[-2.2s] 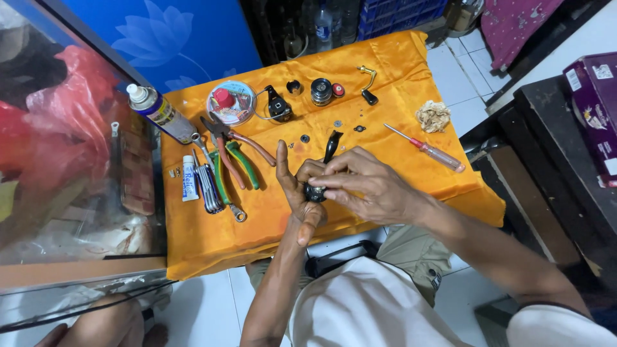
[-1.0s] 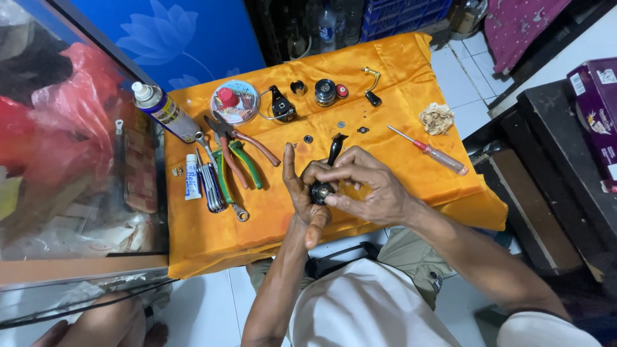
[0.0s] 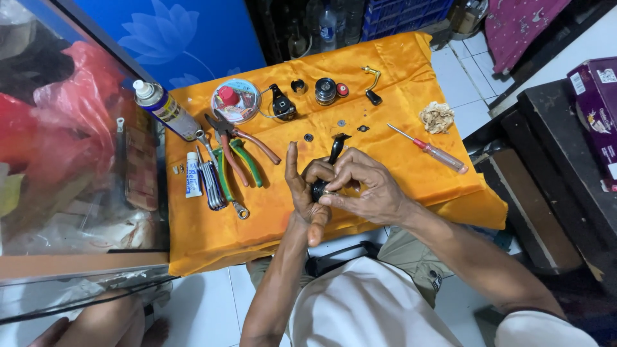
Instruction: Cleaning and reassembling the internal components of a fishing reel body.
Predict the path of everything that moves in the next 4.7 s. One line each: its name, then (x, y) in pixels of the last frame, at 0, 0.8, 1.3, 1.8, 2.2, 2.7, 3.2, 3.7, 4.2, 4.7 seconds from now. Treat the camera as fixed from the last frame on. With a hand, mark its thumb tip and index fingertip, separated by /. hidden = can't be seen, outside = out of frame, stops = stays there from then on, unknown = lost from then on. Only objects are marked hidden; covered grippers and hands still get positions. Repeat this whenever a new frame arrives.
crumpled beige rag: (437, 118) (437, 118) (437, 118) (437, 118) (437, 118) (437, 118) (437, 118) (437, 118) (438, 119) (396, 135)
left hand: (324, 232)/(289, 148) (320, 232)/(286, 150) (322, 224)/(279, 150) (325, 226)/(281, 147) (311, 231)/(275, 147) (321, 221)/(277, 145) (319, 223)/(276, 147) (319, 222)/(277, 148) (305, 231)/(276, 145) (319, 231)/(290, 140)
right hand: (322, 197)/(324, 186) (320, 198)/(324, 188) (319, 203)/(316, 184) (320, 199)/(315, 173) (321, 199)/(318, 187) (317, 201)/(317, 169) (314, 202)/(316, 184) (314, 199)/(311, 180) (426, 117)/(429, 105) (391, 143)/(389, 124)

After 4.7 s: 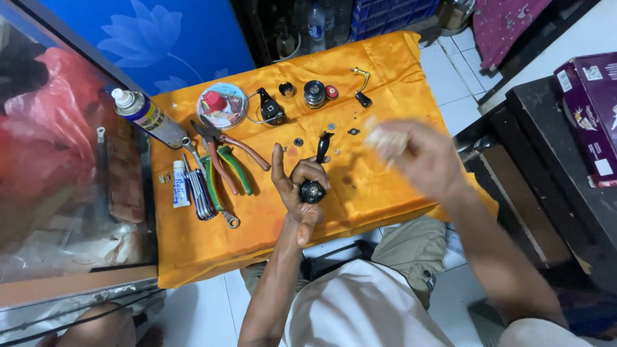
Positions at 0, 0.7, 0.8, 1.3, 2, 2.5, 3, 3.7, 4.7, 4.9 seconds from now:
black fishing reel body: (311, 190) (318, 190) (315, 187) (311, 190) (303, 174) (267, 169) (248, 177) (288, 178) (304, 177) (306, 176)
crumpled beige rag: (386, 141) (335, 184) (341, 194) (325, 200) (340, 181) (376, 152) (417, 143) (411, 117) (414, 119) (419, 113)
left hand: (309, 241)/(277, 148) (329, 233)/(278, 153) (324, 238)/(272, 151) (324, 218)/(268, 153) (272, 163)/(287, 135) (237, 162)/(244, 135) (216, 169)/(221, 146) (259, 166)/(277, 154) (278, 165)/(292, 157) (279, 164)/(294, 156)
right hand: (380, 147)/(378, 128) (330, 196)/(326, 179) (338, 201)/(331, 187) (333, 210)/(314, 200) (342, 188)/(338, 168) (379, 164)/(375, 148) (418, 144)/(417, 125) (415, 123)/(424, 97) (409, 129)/(413, 111) (419, 118)/(419, 100)

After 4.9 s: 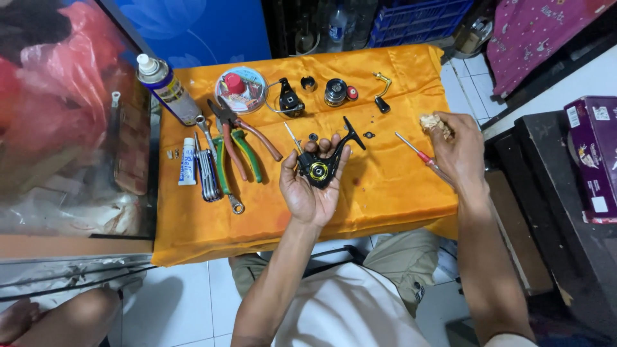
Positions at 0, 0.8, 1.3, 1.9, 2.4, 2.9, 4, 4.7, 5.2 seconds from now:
black fishing reel body: (319, 170) (311, 171) (310, 165) (312, 165) (312, 154) (315, 149) (332, 157) (329, 159) (328, 165)
crumpled beige rag: (435, 125) (333, 170) (358, 178) (333, 190) (444, 123) (435, 130) stops
left hand: (294, 154)/(311, 148) (287, 154)/(303, 150) (284, 149)/(298, 143) (286, 149)/(306, 143) (286, 148)/(307, 139) (289, 145)/(314, 136) (311, 148)/(315, 138) (291, 160)/(318, 139) (286, 158)/(321, 145)
right hand: (434, 130)/(436, 113) (344, 181)/(332, 172) (365, 186)/(357, 183) (337, 193)/(324, 194) (448, 131)/(444, 116) (435, 149)/(441, 113) (361, 169)/(348, 160) (355, 172)/(346, 163) (345, 184)/(342, 171)

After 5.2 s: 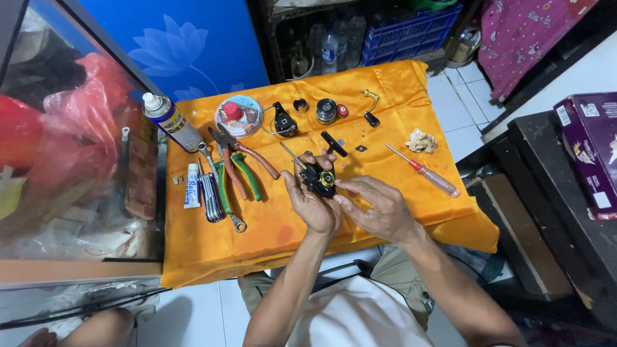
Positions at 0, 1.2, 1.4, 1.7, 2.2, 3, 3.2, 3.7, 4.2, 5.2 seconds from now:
black fishing reel body: (321, 180) (317, 195) (316, 196) (317, 196) (317, 200) (324, 194) (324, 196) (326, 200) (325, 199) (327, 191)
left hand: (281, 177)/(313, 162) (300, 190)/(315, 187) (300, 195)/(314, 186) (301, 198)/(313, 185) (298, 203)/(317, 192) (313, 183)/(326, 177) (318, 186)/(324, 176) (322, 188)/(332, 166) (320, 186)/(331, 166) (320, 190)/(322, 155)
right hand: (337, 198)/(333, 185) (331, 208)/(338, 182) (332, 206)/(340, 181) (333, 207)/(342, 181) (330, 208)/(337, 182) (337, 185)/(334, 164) (333, 184)/(323, 171) (330, 185)/(328, 192) (326, 186)/(331, 191) (333, 179)/(324, 174)

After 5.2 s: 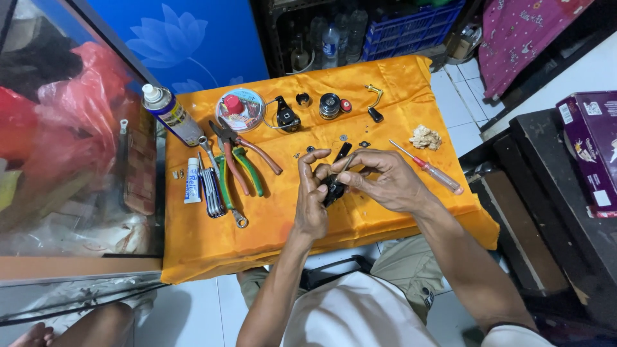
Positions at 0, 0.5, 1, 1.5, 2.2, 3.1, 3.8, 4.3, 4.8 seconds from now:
left hand: (327, 187)/(329, 150) (329, 194)/(317, 151) (326, 190)/(322, 148) (332, 182)/(337, 153) (335, 192)/(334, 151) (342, 191)/(341, 160) (344, 192)/(343, 162) (339, 193)/(340, 161) (319, 193)/(337, 166)
right hand: (340, 176)/(332, 170) (337, 180)/(331, 171) (335, 172)/(332, 167) (342, 160)/(340, 160) (341, 163)/(339, 160) (357, 174)/(345, 172) (354, 175)/(343, 171) (355, 171)/(348, 172) (346, 183)/(338, 175)

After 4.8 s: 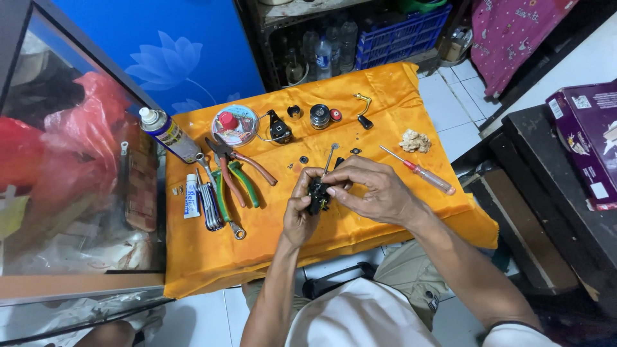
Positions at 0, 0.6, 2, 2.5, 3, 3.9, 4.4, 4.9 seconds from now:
black fishing reel body: (319, 194) (316, 189) (319, 196) (316, 199) (313, 199) (314, 200) (315, 199) (301, 191)
left hand: (308, 200)/(326, 172) (319, 203)/(320, 172) (307, 199)/(321, 172) (307, 195)/(316, 172) (304, 196)/(314, 172) (305, 197)/(317, 174) (305, 194)/(321, 170) (278, 181)/(301, 160)
right hand: (330, 188)/(322, 181) (328, 186)/(322, 182) (327, 180)/(324, 165) (324, 182)/(322, 185) (323, 184)/(322, 189) (321, 184)/(323, 189) (321, 182)/(326, 186) (327, 179)/(327, 164)

